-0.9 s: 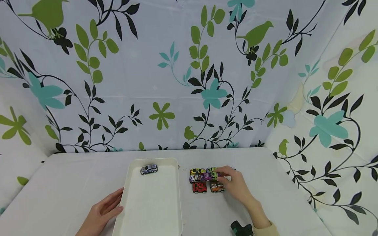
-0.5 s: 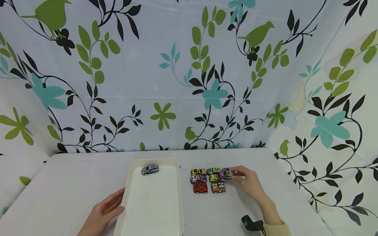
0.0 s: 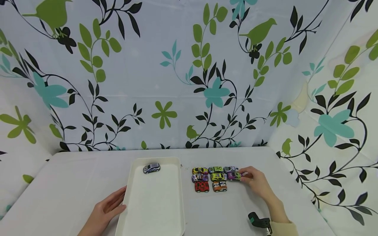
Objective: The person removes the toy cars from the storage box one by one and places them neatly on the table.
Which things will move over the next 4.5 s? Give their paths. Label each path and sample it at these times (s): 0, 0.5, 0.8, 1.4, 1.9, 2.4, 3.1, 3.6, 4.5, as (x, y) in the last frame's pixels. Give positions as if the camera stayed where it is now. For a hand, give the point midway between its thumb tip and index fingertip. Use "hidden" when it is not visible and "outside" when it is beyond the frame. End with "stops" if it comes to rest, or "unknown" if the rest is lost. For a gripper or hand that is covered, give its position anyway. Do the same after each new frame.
silver and blue toy car: (151, 168) (151, 168) (151, 168) (151, 168) (151, 168) (151, 168) (152, 168) (153, 170) (170, 165)
right hand: (236, 175) (236, 175) (236, 174) (223, 167) (190, 160) (158, 163) (151, 168) (153, 170) (170, 165)

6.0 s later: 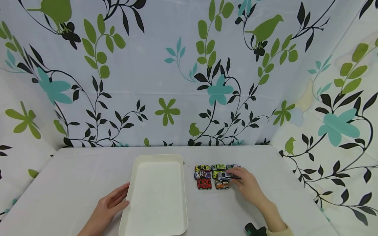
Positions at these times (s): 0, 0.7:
silver and blue toy car: (225, 176) (238, 183)
right hand: (225, 176) (238, 182)

